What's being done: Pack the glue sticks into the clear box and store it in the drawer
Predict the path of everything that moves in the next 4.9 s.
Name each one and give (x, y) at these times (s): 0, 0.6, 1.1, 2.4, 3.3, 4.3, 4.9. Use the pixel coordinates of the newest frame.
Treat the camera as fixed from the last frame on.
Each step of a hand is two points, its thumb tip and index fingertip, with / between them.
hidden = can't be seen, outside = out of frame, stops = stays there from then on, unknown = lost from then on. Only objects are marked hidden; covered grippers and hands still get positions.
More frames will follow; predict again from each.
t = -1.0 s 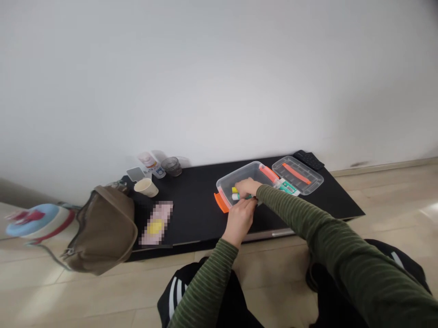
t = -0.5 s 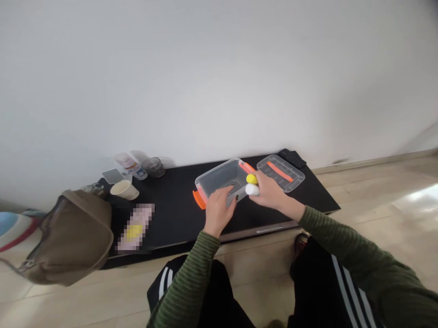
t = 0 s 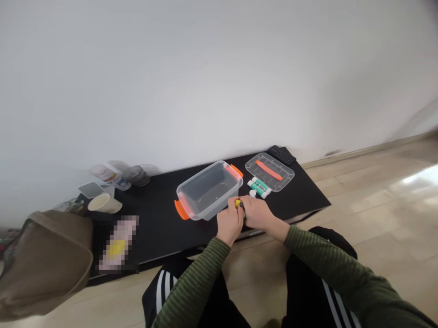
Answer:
green glue stick: hidden hidden (275, 178) (253, 188) stops
yellow glue stick: hidden hidden (277, 171) (255, 184) (259, 183) stops
left hand: (240, 204)/(239, 199) (246, 200)/(245, 197) (245, 206)/(244, 204) (245, 206)/(235, 196) (229, 207)/(232, 235) (239, 212)/(238, 206) (239, 211)/(238, 206)
right hand: (242, 211)/(240, 202) (250, 201)/(248, 197) (269, 183)/(271, 173) (250, 185)/(258, 174) (267, 227)/(268, 233) (263, 194)/(265, 193) (259, 194)/(264, 192)

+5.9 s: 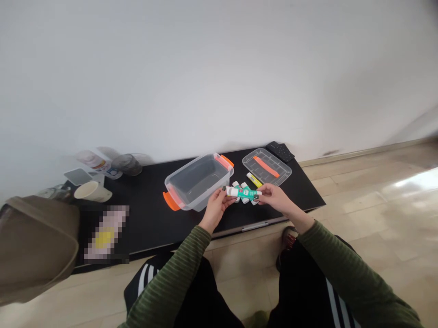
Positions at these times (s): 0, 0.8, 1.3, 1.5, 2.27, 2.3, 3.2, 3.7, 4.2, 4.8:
green glue stick: (249, 193) (249, 193) (248, 192) (248, 192) (251, 192) (251, 192) (254, 185) stops
white glue cap: (231, 191) (233, 192) (233, 190) (233, 190) (237, 187) (237, 187) (247, 181) stops
white glue cap: (236, 198) (236, 198) (236, 198) (236, 198) (236, 198) (236, 198) (236, 199) (235, 195) (231, 190) (230, 187)
left hand: (228, 188)/(230, 189) (230, 190)/(228, 190) (233, 189)/(231, 190) (233, 189)/(232, 189) (238, 187)/(237, 184) (238, 188)/(237, 184) (236, 202)/(238, 199) (235, 199)/(236, 193) (234, 191)/(233, 187) (228, 187)/(228, 186)
right hand: (254, 197)/(258, 193) (254, 199)/(255, 195) (252, 198)/(251, 193) (252, 196)/(252, 195) (253, 200)/(253, 198) (254, 200)/(253, 197) (258, 193)/(261, 190) (250, 198)/(252, 194) (251, 195)/(254, 191) (251, 198)/(247, 189)

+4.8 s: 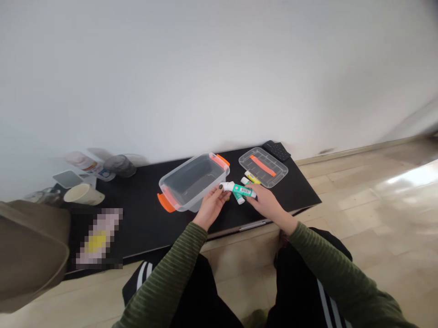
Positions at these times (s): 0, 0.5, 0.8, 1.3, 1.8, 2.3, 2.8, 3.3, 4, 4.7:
yellow glue stick: (253, 178) (253, 178) (253, 178) (253, 178) (253, 178) (253, 178) (251, 178) (249, 179) (244, 193) (246, 195)
white glue cap: (227, 187) (230, 187) (229, 188) (230, 190) (239, 181) stops
left hand: (224, 187)/(225, 186) (227, 189)/(229, 187) (227, 189)/(230, 186) (230, 191)/(232, 185) (229, 198)/(232, 190) (227, 201)/(229, 196) (227, 202)/(228, 197) (227, 201)/(228, 196) (225, 190)/(227, 192) (230, 192)/(230, 192)
right hand: (247, 197)/(244, 188) (248, 197)/(244, 188) (247, 198)/(243, 189) (244, 201)/(241, 201) (249, 195)/(252, 193) (246, 196)/(249, 185) (256, 179)/(256, 178) (252, 181)/(253, 182) (246, 198)/(243, 192) (247, 200)/(243, 194)

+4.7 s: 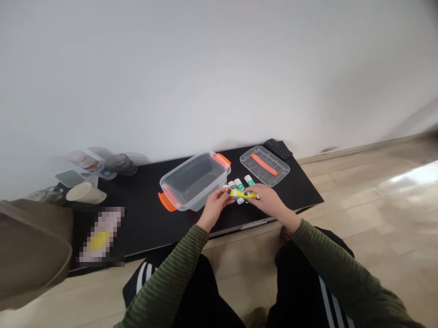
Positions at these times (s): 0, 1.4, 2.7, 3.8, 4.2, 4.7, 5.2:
green glue stick: (237, 194) (237, 194) (234, 192) (235, 193) (239, 199) (237, 200) (237, 203)
yellow glue stick: (247, 194) (245, 193) (258, 184) stops
yellow glue cap: (234, 193) (235, 190) (255, 178) stops
left hand: (231, 191)/(231, 191) (233, 190)/(234, 187) (229, 200)/(230, 195) (222, 190)/(223, 192) (222, 193)/(222, 195) (222, 197)/(224, 196) (223, 200)/(224, 196)
right hand: (249, 199)/(244, 193) (249, 197)/(245, 192) (239, 193)/(241, 191) (238, 199)/(242, 195) (242, 202)/(241, 196) (241, 202)/(236, 194) (239, 207)/(236, 204)

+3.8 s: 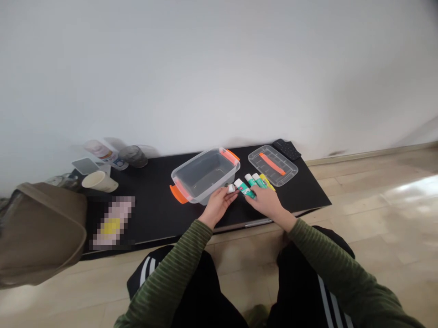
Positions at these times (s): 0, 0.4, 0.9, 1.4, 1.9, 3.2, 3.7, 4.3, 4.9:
clear plastic box with orange latches: (205, 176) (205, 176) (205, 176) (205, 176) (206, 175) (218, 188) stops
green glue stick: (245, 190) (249, 195) (247, 195) (247, 199) (241, 197) hidden (207, 213) stops
white glue cap: (231, 188) (234, 191) (233, 194) (232, 197) (233, 188) hidden hidden hidden hidden
left hand: (230, 187)/(231, 188) (231, 189)/(231, 191) (232, 193)/(233, 192) (233, 196)/(233, 192) (185, 179)/(177, 168) (198, 202)/(186, 188) stops
right hand: (246, 196)/(250, 193) (250, 199)/(249, 193) (250, 199)/(245, 191) (248, 204)/(244, 200) (243, 204)/(242, 203) unknown

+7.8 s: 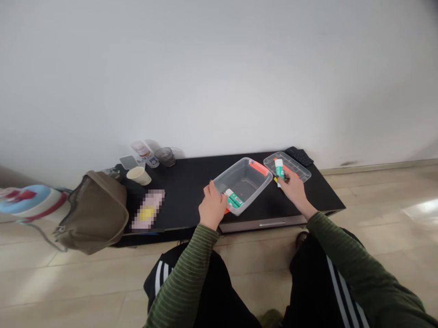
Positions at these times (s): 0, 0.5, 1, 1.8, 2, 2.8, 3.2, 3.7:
green glue stick: (280, 170) (240, 184) (240, 192) stops
yellow glue stick: (276, 180) (276, 180) (276, 180) (276, 180) (276, 180) (281, 173) (242, 181) (244, 189)
yellow glue cap: (277, 179) (277, 179) (277, 179) (277, 179) (278, 177) (279, 169) (236, 179) (243, 186)
white glue cap: (279, 163) (234, 182) (234, 184) (235, 188) stops
right hand: (278, 178)/(280, 176) (244, 188)/(247, 186) (243, 194)/(247, 190) (243, 193)/(242, 190) (258, 173)/(254, 170) (282, 182)/(283, 181) (251, 187)/(250, 185) (253, 197)/(250, 193)

